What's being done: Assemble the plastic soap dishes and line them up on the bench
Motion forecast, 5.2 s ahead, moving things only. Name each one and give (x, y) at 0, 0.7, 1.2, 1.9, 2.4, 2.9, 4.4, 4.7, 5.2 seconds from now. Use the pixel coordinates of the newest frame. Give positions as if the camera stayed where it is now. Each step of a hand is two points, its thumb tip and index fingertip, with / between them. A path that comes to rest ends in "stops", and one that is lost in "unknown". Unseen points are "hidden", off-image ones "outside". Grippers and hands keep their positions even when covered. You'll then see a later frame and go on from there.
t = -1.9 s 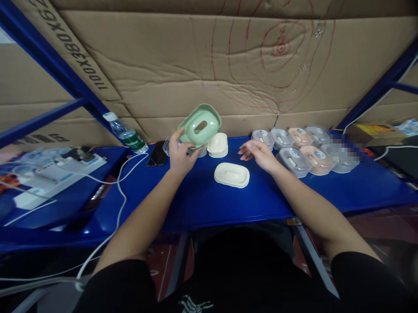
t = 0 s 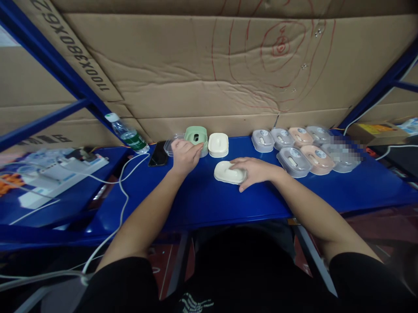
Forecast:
cream soap dish insert: (231, 172) (229, 157) (235, 153) (217, 140) stops
clear lid with round sticker: (263, 139) (263, 139) (263, 139) (263, 139) (263, 139) (263, 139) (251, 151) (238, 159) (234, 151)
gray slotted soap dish tray: (263, 143) (263, 143) (263, 143) (263, 143) (263, 143) (263, 143) (251, 154) (238, 161) (240, 167)
left hand: (200, 149)/(203, 145) (217, 163)/(220, 156) (222, 171)/(221, 159) (214, 151)/(215, 151) (214, 154)/(216, 153) (214, 154)/(215, 153) (218, 161)/(219, 154) (221, 164)/(220, 153) (217, 160)/(221, 152)
right hand: (239, 191)/(228, 172) (241, 151)/(236, 153) (245, 141)/(244, 144) (228, 166)/(226, 151) (229, 166)/(227, 153) (225, 174)/(222, 155) (242, 163)/(247, 140) (241, 175)/(232, 147) (242, 162)/(233, 147)

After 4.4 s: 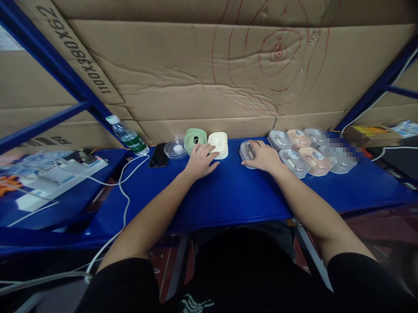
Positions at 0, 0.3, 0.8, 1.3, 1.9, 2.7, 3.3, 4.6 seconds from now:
clear lid with round sticker: (251, 152) (238, 160) (235, 152) (233, 159) (164, 129) (176, 144) stops
gray slotted soap dish tray: (251, 156) (238, 162) (240, 168) (240, 168) (240, 168) (240, 168) (240, 168) (236, 166)
left hand: (218, 162)/(219, 155) (221, 165)/(220, 155) (218, 161)/(221, 154) (216, 161)/(213, 158) (171, 143)/(168, 139) (176, 149)/(175, 148) (183, 149)/(177, 146) (210, 159)/(205, 146)
right hand: (242, 165)/(246, 141) (241, 176)/(232, 148) (242, 163)/(233, 149) (257, 137)/(236, 153) (254, 132)/(243, 143) (252, 134)/(242, 144) (250, 135)/(241, 145) (237, 179)/(230, 149)

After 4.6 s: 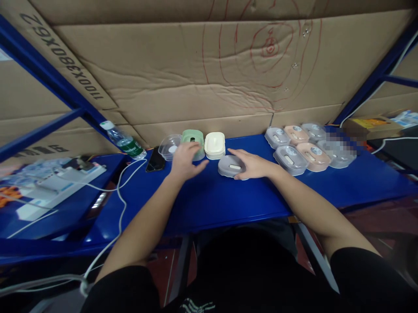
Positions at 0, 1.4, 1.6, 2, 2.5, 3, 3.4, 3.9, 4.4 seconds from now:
gray slotted soap dish tray: (232, 166) (236, 163) (237, 164) (196, 129) (188, 137) (191, 136) stops
left hand: (207, 160)/(201, 147) (219, 168)/(224, 164) (217, 169)/(222, 163) (201, 150)/(193, 149) (195, 149)/(181, 139) (197, 150)/(186, 137) (199, 151)/(186, 135) (196, 150)/(186, 139) (196, 149)/(187, 144)
right hand: (235, 179)/(227, 149) (243, 152)/(232, 157) (247, 147)/(231, 161) (246, 137)/(234, 147) (242, 142)/(233, 149) stops

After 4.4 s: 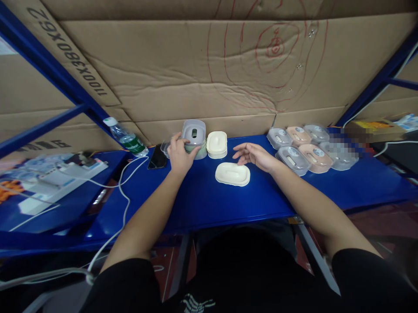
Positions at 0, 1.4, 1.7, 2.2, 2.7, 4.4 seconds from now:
cream soap dish insert: (233, 174) (232, 172) (232, 165) (236, 154) (219, 143) (217, 139)
left hand: (198, 148)/(189, 143) (201, 151)/(192, 137) (218, 168)/(217, 157) (225, 172)/(221, 165) (218, 156)/(216, 156) (219, 162)/(219, 159)
right hand: (244, 144)/(234, 150) (240, 190)/(227, 169) (237, 173)/(230, 165) (243, 139)/(246, 147) (230, 159)/(229, 148) (264, 151)/(272, 144)

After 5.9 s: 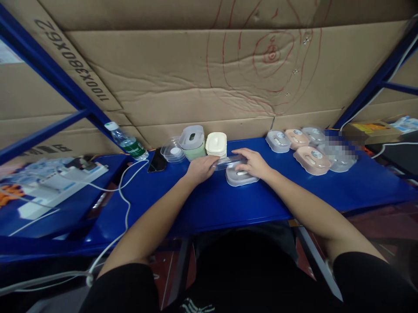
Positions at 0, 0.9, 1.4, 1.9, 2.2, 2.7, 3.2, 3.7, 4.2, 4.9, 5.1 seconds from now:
clear lid with round sticker: (229, 161) (200, 134) (156, 132) (169, 141) (170, 141) (171, 146) stops
gray slotted soap dish tray: (242, 175) (242, 175) (242, 175) (242, 175) (242, 175) (242, 175) (242, 173) (239, 174) (240, 173) (232, 173) (236, 172)
left hand: (216, 164)/(219, 159) (202, 153)/(193, 151) (166, 145)/(159, 148) (174, 152)/(166, 154) (176, 153)/(166, 155) (178, 150)/(164, 146) (170, 147)/(159, 140) (211, 168)/(208, 160) (230, 185)/(231, 173) stops
right hand: (231, 167)/(229, 154) (243, 150)/(240, 139) (239, 153)/(238, 146) (239, 156)/(237, 150) (238, 157)/(237, 152) (238, 158)/(236, 153) (237, 167)/(234, 157) (235, 175)/(231, 163) (235, 174)/(230, 163) (232, 173)/(230, 166) (231, 171)/(228, 162)

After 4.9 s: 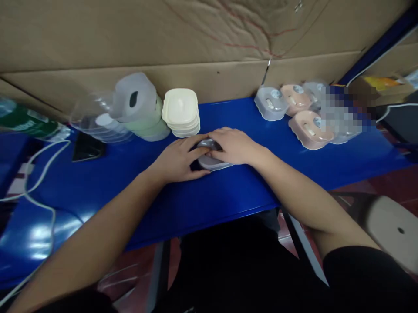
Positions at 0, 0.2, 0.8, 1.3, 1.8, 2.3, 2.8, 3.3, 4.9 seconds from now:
gray slotted soap dish tray: (213, 154) (218, 153) (215, 152) (217, 144) (218, 143) (177, 104) (85, 75) (99, 83) (128, 96)
cream soap dish insert: hidden hidden hidden (221, 158) (221, 158) (221, 158) (218, 156) (218, 147) (179, 106)
left hand: (213, 171)/(215, 152) (213, 171)/(214, 151) (210, 170)/(209, 137) (210, 170)/(200, 128) (197, 154)/(202, 138) (174, 137)/(161, 123) (121, 113)/(102, 118) (114, 102)/(105, 118) (139, 110)/(103, 96)
right hand: (213, 154)/(210, 143) (212, 151)/(207, 138) (222, 168)/(204, 133) (219, 155)/(213, 126) (220, 149)/(214, 119) (228, 122)/(225, 100) (219, 158)/(211, 131) (231, 160)/(218, 140) (189, 119)/(195, 97)

